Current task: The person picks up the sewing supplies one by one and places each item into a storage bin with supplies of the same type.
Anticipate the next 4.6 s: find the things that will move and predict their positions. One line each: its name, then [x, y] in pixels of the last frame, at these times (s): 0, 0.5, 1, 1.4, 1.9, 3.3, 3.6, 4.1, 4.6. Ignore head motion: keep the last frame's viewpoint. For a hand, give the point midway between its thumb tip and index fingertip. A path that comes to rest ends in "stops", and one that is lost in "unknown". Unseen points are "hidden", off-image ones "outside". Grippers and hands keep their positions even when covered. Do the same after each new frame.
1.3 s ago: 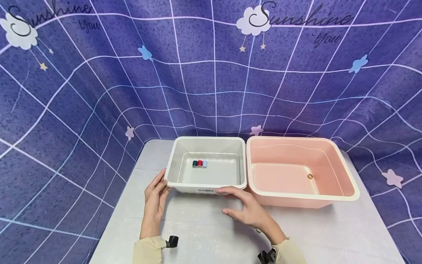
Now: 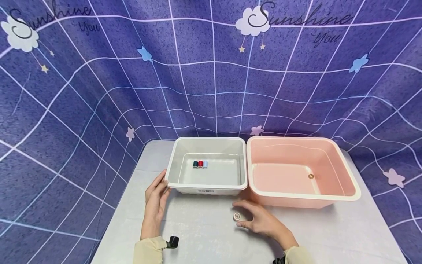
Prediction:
yellow thread spool: [237, 216] [237, 216] [237, 216] [237, 217] [237, 216] [232, 211] [230, 209] [225, 204] [221, 195]
right hand: [230, 216] [230, 218] [229, 218] [230, 219] [230, 220] [226, 214] [224, 212] [219, 207] [214, 197]

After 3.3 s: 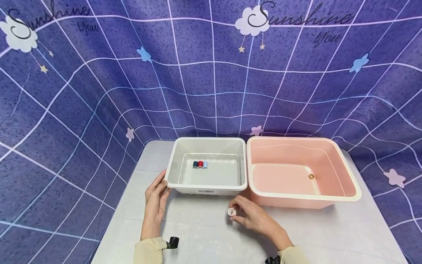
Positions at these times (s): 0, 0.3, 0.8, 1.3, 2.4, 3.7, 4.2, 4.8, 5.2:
yellow thread spool: [232, 212] [230, 210] [225, 205] [221, 195] [210, 158] [199, 149] [204, 152] [209, 156] [209, 160]
right hand: [226, 215] [224, 213] [219, 208] [214, 198] [202, 159] [192, 149] [198, 154] [204, 159] [207, 164]

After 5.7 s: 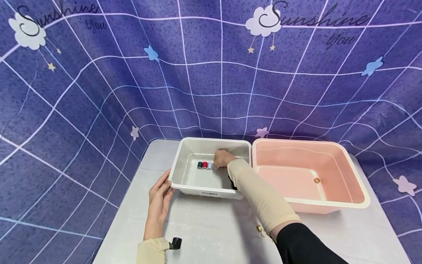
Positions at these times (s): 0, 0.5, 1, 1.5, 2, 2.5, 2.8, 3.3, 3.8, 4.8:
left hand: [166, 175] [165, 176] [165, 176] [165, 176] [166, 177] [167, 177] [167, 177] [166, 178] [173, 180] [214, 191]
right hand: [213, 167] [213, 168] [209, 161] [203, 155] [207, 156] [223, 162] [229, 165] [239, 167] [261, 165] [314, 170]

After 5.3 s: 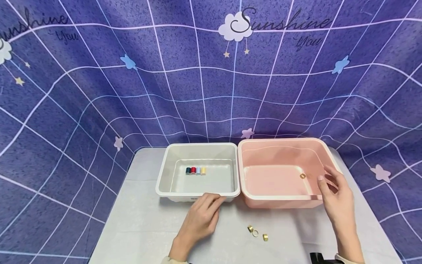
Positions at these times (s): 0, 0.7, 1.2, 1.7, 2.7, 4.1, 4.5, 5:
left hand: [218, 202] [232, 211] [236, 215] [238, 218] [245, 226] [248, 231] [250, 230] [248, 228]
right hand: [317, 171] [339, 176] [347, 180] [343, 182] [337, 188] stops

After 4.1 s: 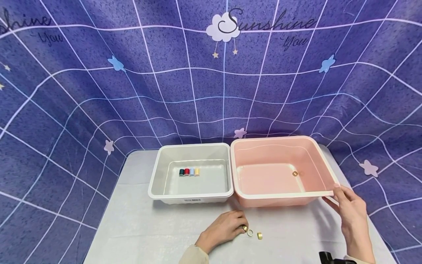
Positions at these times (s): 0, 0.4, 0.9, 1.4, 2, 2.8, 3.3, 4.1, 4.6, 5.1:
gold thimble ring: [245, 228] [245, 227] [244, 225] [244, 226] [248, 227] [256, 218] [263, 195] [272, 161] [282, 152] [286, 151]
left hand: [242, 231] [244, 229] [242, 227] [242, 228] [245, 229] [255, 220] [260, 198] [270, 165] [280, 154] [284, 152]

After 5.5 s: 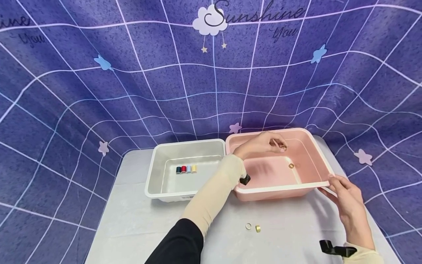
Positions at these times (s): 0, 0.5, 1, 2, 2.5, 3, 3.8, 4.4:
gold thimble ring: [282, 149] [280, 154] [280, 160] hidden hidden hidden [279, 164] [277, 165]
left hand: [281, 150] [279, 155] [277, 161] [265, 168] [267, 167] [273, 164] stops

